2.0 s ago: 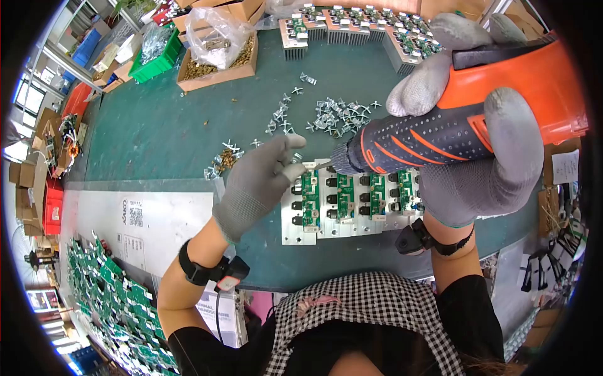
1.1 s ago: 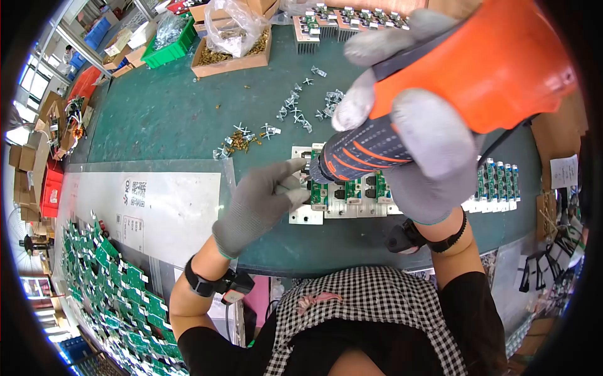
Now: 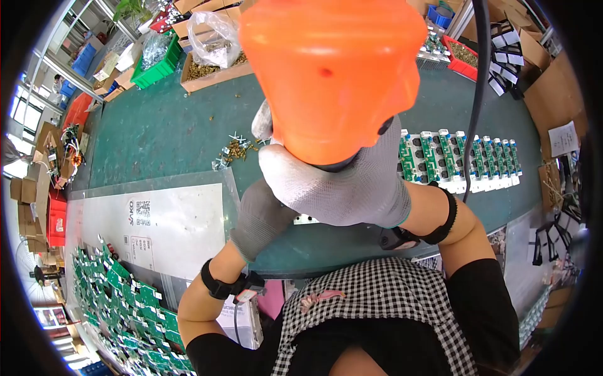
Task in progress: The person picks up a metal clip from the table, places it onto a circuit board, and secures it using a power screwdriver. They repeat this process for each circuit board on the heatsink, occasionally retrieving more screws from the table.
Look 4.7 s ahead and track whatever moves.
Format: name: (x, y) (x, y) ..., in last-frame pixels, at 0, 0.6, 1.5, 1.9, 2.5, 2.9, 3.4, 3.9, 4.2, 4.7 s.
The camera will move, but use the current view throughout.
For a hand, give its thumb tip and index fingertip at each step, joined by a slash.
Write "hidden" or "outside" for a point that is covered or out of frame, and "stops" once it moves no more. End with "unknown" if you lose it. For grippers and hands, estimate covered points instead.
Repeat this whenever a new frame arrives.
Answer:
orange power screwdriver: (330, 85) (470, 50) (461, 66) (459, 65) (425, 53) (377, 39) (376, 36) (371, 41) (365, 45) (459, 35)
heatsink with green circuit board: (306, 187) (305, 186) (287, 190) stops
small metal clip with screw: hidden hidden (325, 139) (316, 141) (326, 154) hidden hidden hidden hidden hidden
left hand: (302, 203)/(296, 186) (322, 176)/(321, 141) (322, 131)/(330, 139) (312, 135)/(327, 142) (324, 161)/(321, 148) (324, 169)/(316, 152) (331, 173)/(319, 143) (323, 168)/(312, 145) (323, 169)/(314, 147) (308, 117)/(309, 112)
right hand: (277, 144)/(267, 117) (474, 54)/(453, 1) (484, 64)/outside (484, 68)/outside (374, 76)/(380, 16) (332, 70)/(336, 31) (330, 64)/(331, 36) (326, 71)/(324, 44) (315, 76)/(315, 52) (456, 39)/outside

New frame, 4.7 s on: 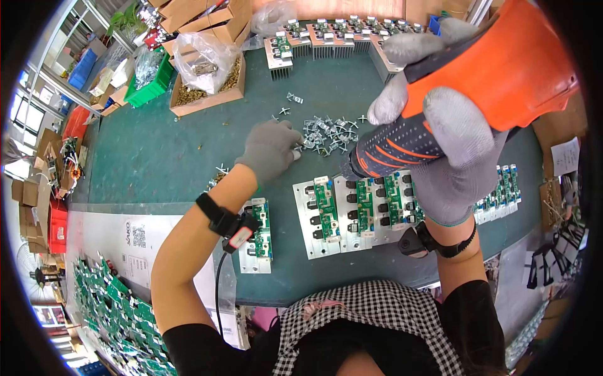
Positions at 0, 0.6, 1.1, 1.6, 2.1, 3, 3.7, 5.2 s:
orange power screwdriver: (462, 99) (486, 157) (492, 164) (472, 220) (466, 195) (466, 200) (441, 181) (334, 163)
small metal clip with screw: hidden hidden (289, 167) (308, 211) (310, 217) (313, 223) hidden hidden
left hand: (295, 150)/(297, 144) (289, 165)/(288, 158) (287, 173)/(285, 167) (312, 226)/(310, 202) (311, 233)/(308, 209) (314, 234)/(314, 216) (318, 235)/(312, 224) (320, 238)/(315, 215)
right hand: (456, 108)/(443, 24) (503, 167)/(486, 80) (522, 180)/(518, 77) (520, 239)/(525, 106) (455, 212)/(445, 93) (425, 222)/(435, 117) (349, 216)/(372, 136) (284, 219)/(280, 193)

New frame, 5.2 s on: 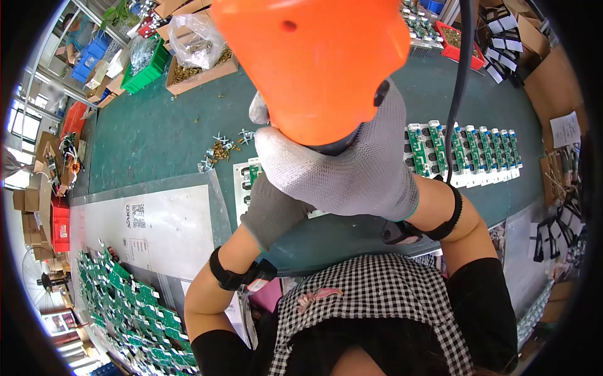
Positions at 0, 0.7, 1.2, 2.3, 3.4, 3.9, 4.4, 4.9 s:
orange power screwdriver: (316, 70) (313, 74) (332, 68) (328, 84) (361, 85) (318, 79) (472, 64) (503, 74)
heatsink with green circuit board: (316, 179) (316, 179) (316, 179) (316, 179) (316, 179) (318, 178) (320, 177) (294, 192)
left hand: (319, 199)/(313, 175) (317, 197)/(312, 168) (406, 275)/outside (305, 196)/(293, 168) (317, 191)/(308, 180) (304, 195)/(292, 165) (331, 173)/(319, 135) (312, 125)/(310, 118)
right hand: (271, 134)/(265, 101) (273, 139)/(267, 107) (251, 145)/(276, 61) (278, 154)/(277, 89) (298, 104)/(316, 62) (262, 148)/(261, 106) (456, 39)/outside (516, 79)/(490, 16)

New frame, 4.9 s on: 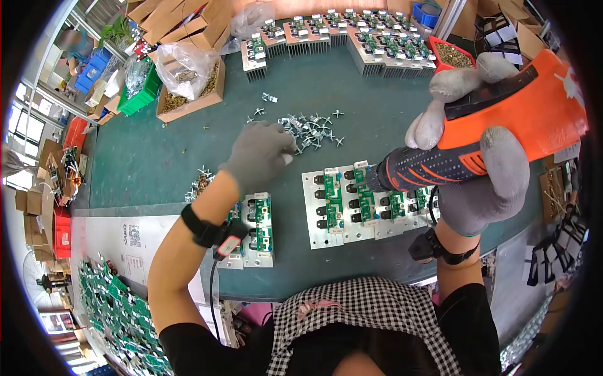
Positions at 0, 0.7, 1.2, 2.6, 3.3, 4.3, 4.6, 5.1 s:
orange power screwdriver: (481, 132) (468, 140) (464, 134) (429, 107) (394, 93) (349, 85) (342, 83) (330, 97)
small metal clip with screw: hidden (313, 174) (310, 177) (320, 188) hidden hidden hidden hidden
left hand: (288, 162)/(286, 154) (310, 186)/(300, 188) (305, 188)/(296, 194) (315, 193)/(314, 187) (315, 194)/(313, 186) (334, 208)/(338, 177) (331, 210)/(327, 182) (313, 197)/(306, 186)
right hand: (496, 142)/(473, 46) (487, 129)/(456, 31) (449, 128)/(426, 48) (358, 125)/(355, 68) (312, 120)/(323, 58) (283, 127)/(283, 101) (286, 121)/(289, 97) (280, 148)/(264, 99)

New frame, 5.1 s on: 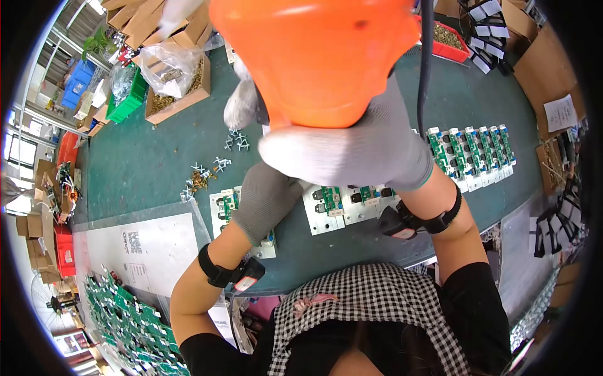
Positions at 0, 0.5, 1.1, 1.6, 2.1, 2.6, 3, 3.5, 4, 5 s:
orange power screwdriver: (316, 61) (349, 62) (327, 61) (336, 45) (321, 44) (337, 58) (357, 59) (304, 57) (306, 53) (343, 65)
left hand: (309, 179)/(302, 169) (310, 180)/(306, 165) (309, 179)/(302, 169) (312, 180)/(306, 169) (312, 179)/(305, 169) (308, 172)/(309, 164) (308, 171)/(308, 161) (308, 180)/(302, 166) (319, 182)/(313, 156) (310, 181)/(306, 165)
right hand: (269, 117)/(249, 69) (359, 48)/(333, 38) (265, 75)/(263, 56) (355, 45)/(307, 34) (262, 93)/(267, 68) (349, 50)/(292, 30) (313, 78)/(301, 26) (264, 98)/(269, 62) (268, 107)/(265, 69) (275, 111)/(276, 59)

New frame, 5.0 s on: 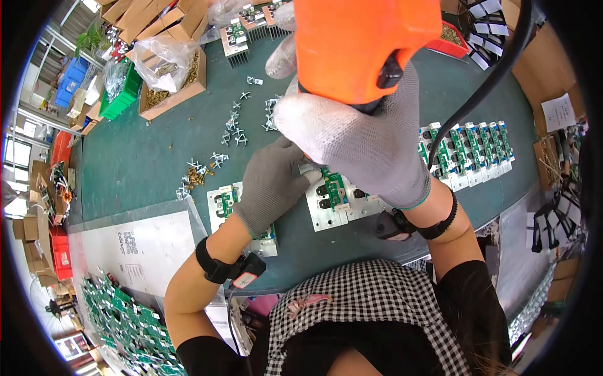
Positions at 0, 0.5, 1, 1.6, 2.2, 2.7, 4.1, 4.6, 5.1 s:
orange power screwdriver: (358, 55) (323, 53) (320, 60) (453, 41) (488, 124) (491, 176) (396, 104) (380, 105) (487, 84)
small metal clip with screw: hidden hidden hidden (280, 127) (307, 168) (306, 187) hidden hidden hidden
left hand: (311, 175)/(307, 159) (311, 177)/(305, 162) (317, 174)/(304, 154) (278, 138)/(277, 127) (315, 177)/(303, 160) (317, 200)/(302, 186) (321, 203)/(314, 188) (322, 205)/(312, 190) (348, 197)/(332, 134)
right hand: (285, 100)/(288, 46) (271, 99)/(265, 45) (271, 112)/(274, 47) (420, 79)/(412, 2) (540, 166)/outside (486, 204)/(443, 32) (326, 168)/(306, 88) (312, 165)/(294, 94) (534, 94)/(468, 4)

